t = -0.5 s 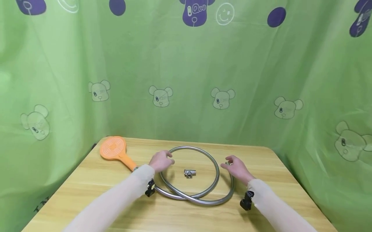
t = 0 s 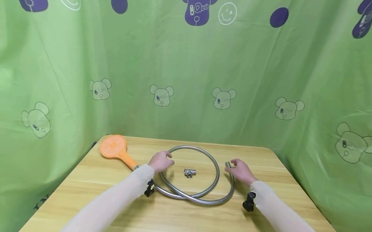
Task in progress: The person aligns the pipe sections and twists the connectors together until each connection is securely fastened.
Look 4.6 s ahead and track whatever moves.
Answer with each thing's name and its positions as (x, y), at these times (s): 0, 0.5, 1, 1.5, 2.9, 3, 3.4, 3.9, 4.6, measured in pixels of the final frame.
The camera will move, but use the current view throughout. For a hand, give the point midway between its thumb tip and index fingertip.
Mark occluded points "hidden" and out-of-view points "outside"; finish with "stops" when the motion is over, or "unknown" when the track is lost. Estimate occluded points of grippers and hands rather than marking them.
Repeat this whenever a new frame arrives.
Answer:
left hand: (182, 159) (184, 159) (187, 161) (190, 165) (196, 169) (196, 169) (198, 171) (200, 173) (200, 174)
right hand: (237, 164) (238, 168) (237, 174) (239, 173) (238, 169) (238, 168) (238, 168) (235, 167) (234, 166)

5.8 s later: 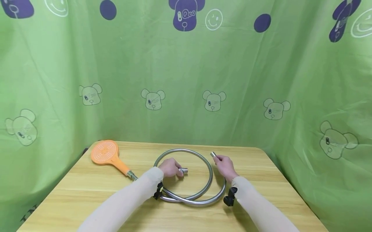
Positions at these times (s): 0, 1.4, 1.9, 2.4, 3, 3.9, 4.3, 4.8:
small chrome valve connector: (183, 170) (184, 163) (182, 161) (182, 160) stops
left hand: (192, 172) (193, 166) (192, 163) stops
right hand: (223, 157) (216, 158) (210, 158) (206, 159) (203, 161) (200, 162) stops

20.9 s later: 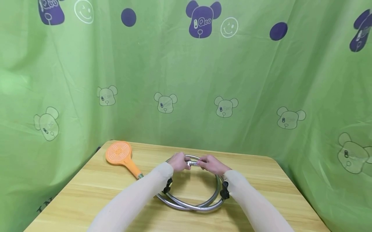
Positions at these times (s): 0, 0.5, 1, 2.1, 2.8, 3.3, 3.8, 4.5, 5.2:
small chrome valve connector: (189, 164) (190, 162) (189, 163) (189, 161) (188, 160) (191, 158) (197, 153) (206, 151) (211, 155)
left hand: (200, 165) (200, 163) (200, 164) (200, 163) (200, 161) (202, 159) (205, 153) (200, 156) (195, 156)
right hand: (207, 164) (207, 164) (206, 164) (205, 163) (204, 162) (207, 163) (212, 159) (219, 158) (225, 163)

